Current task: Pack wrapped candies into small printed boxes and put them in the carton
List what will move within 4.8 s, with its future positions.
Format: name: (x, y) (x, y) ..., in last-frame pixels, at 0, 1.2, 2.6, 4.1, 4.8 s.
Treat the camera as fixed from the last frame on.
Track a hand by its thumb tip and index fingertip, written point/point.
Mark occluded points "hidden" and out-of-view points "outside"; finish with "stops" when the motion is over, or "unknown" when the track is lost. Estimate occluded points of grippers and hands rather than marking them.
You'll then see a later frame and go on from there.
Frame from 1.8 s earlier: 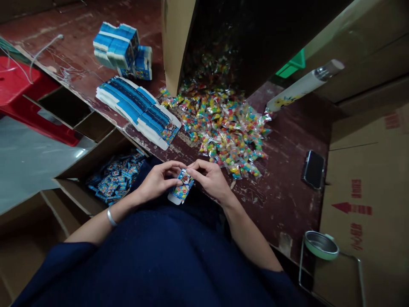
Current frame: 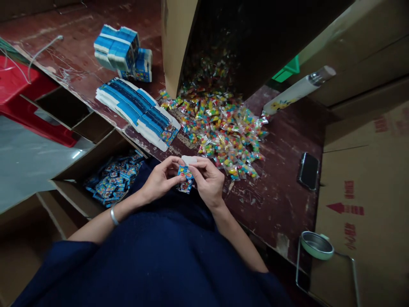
small blue printed box: (185, 177) (160, 161) hidden hidden hidden
small blue printed box: (169, 134) (169, 134) (172, 151) (181, 167) (182, 175)
left hand: (189, 178)/(183, 167) (158, 164)/(161, 156) (166, 155)/(174, 154) (184, 170)/(185, 169) (182, 174)/(180, 162)
right hand: (190, 166)/(190, 165) (189, 157)/(187, 153) (173, 178)/(167, 181) (189, 168)/(194, 161) (187, 165)/(184, 162)

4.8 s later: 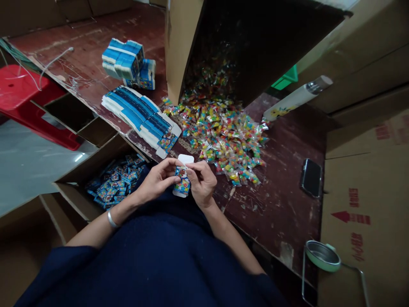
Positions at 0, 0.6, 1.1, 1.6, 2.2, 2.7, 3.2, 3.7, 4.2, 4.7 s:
small blue printed box: (183, 179) (180, 176) (182, 176) (184, 183) (172, 200) (190, 175) (188, 173) (188, 179) (184, 175) (172, 176)
wrapped colorful candy: hidden hidden hidden hidden (207, 154) (206, 163) hidden hidden hidden hidden
left hand: (183, 178)/(181, 167) (180, 174)/(174, 164) (180, 178)/(183, 160) (185, 180)/(187, 163) (165, 202)/(177, 193) (187, 184)/(186, 175) (192, 181)/(185, 169) (193, 180)/(187, 168) (184, 178)/(181, 161) (173, 174)/(173, 164)
right hand: (188, 169)/(185, 167) (184, 166)/(187, 167) (187, 163)/(190, 168) (190, 169)/(192, 172) (205, 153)/(208, 144) (205, 156)/(214, 160) (194, 161)/(198, 169) (192, 169)/(194, 170) (187, 164)/(191, 164) (181, 166)/(179, 168)

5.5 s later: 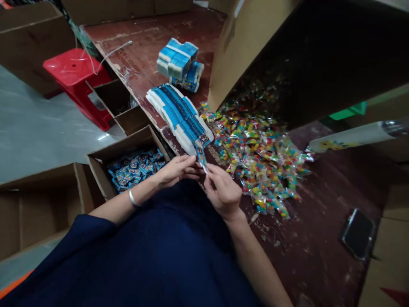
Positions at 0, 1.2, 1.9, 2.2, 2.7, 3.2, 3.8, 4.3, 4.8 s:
small blue printed box: (201, 157) (210, 179) (209, 189) (208, 186) (207, 194) (207, 197) (198, 187) (206, 177) (214, 180)
left hand: (198, 156)/(197, 164) (212, 181)/(207, 163) (213, 187)/(205, 169) (208, 188)/(210, 170) (210, 194)/(215, 179) (210, 197)/(201, 182) (196, 192)/(198, 185) (209, 180)/(202, 174) (217, 181)/(211, 164)
right hand: (207, 176)/(201, 173) (220, 175)/(222, 172) (220, 174)/(221, 175) (218, 173)/(219, 176) (218, 181)/(218, 184) (229, 179)/(226, 172) (239, 162)/(231, 155) (250, 158)/(245, 157) (225, 174)/(223, 165)

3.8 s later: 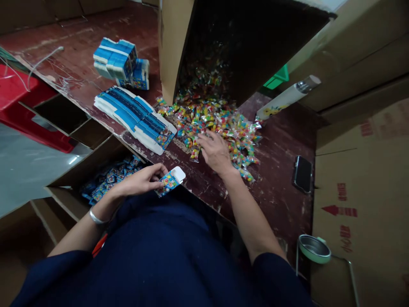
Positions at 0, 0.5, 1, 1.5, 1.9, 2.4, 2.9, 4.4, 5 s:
small blue printed box: (169, 182) (175, 170) (179, 170) (179, 177) (178, 175) (167, 183) hidden hidden hidden
small blue printed box: (164, 137) (164, 137) (164, 137) (164, 137) (164, 137) (164, 137) (165, 138) (173, 171) (175, 179)
left hand: (168, 186)/(170, 179) (177, 172)/(172, 167) (180, 170)/(174, 157) (180, 173)/(172, 164) (176, 175)/(172, 162) (167, 176)/(170, 170) (143, 161)/(143, 157) (176, 171)/(168, 161) (178, 179)/(172, 166)
right hand: (203, 146)/(195, 142) (205, 141)/(202, 141) (185, 162)/(182, 155) (182, 165)/(186, 161) (178, 161)/(183, 165) (176, 170)/(173, 172) (160, 153)/(161, 148) (180, 165)/(181, 161) (182, 165)/(184, 164)

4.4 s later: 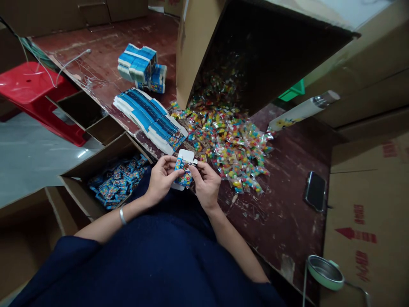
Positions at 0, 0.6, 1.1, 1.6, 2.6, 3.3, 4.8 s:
small blue printed box: (184, 172) (185, 180) (185, 180) (188, 194) (186, 180) (185, 173) hidden
left hand: (187, 172)/(179, 163) (188, 181)/(182, 167) (185, 183)/(182, 165) (190, 192)/(182, 181) (184, 183)/(184, 178) (187, 178)/(183, 158) (146, 158)/(146, 141)
right hand: (190, 167)/(191, 164) (193, 168)/(195, 167) (188, 165)/(193, 168) (198, 173)/(196, 175) (197, 168)/(198, 170) (195, 169)/(190, 163) (168, 156)/(170, 148)

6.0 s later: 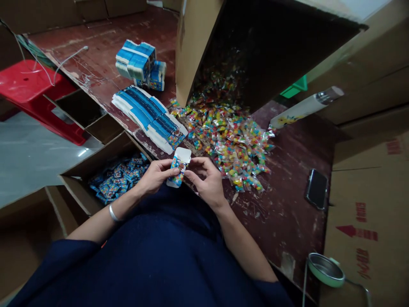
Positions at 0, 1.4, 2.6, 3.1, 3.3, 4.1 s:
small blue printed box: (178, 169) (184, 182) (187, 175) (192, 173) (190, 174) (189, 177)
left hand: (183, 171)/(183, 169) (185, 182)/(186, 164) (184, 178)/(183, 174) (191, 177)/(188, 162) (192, 178)/(189, 163) (188, 180)/(187, 167)
right hand: (184, 171)/(191, 165) (190, 166)/(194, 171) (225, 157)/(221, 156) (209, 163)/(202, 157) (199, 173)/(198, 166) (193, 165)/(196, 169)

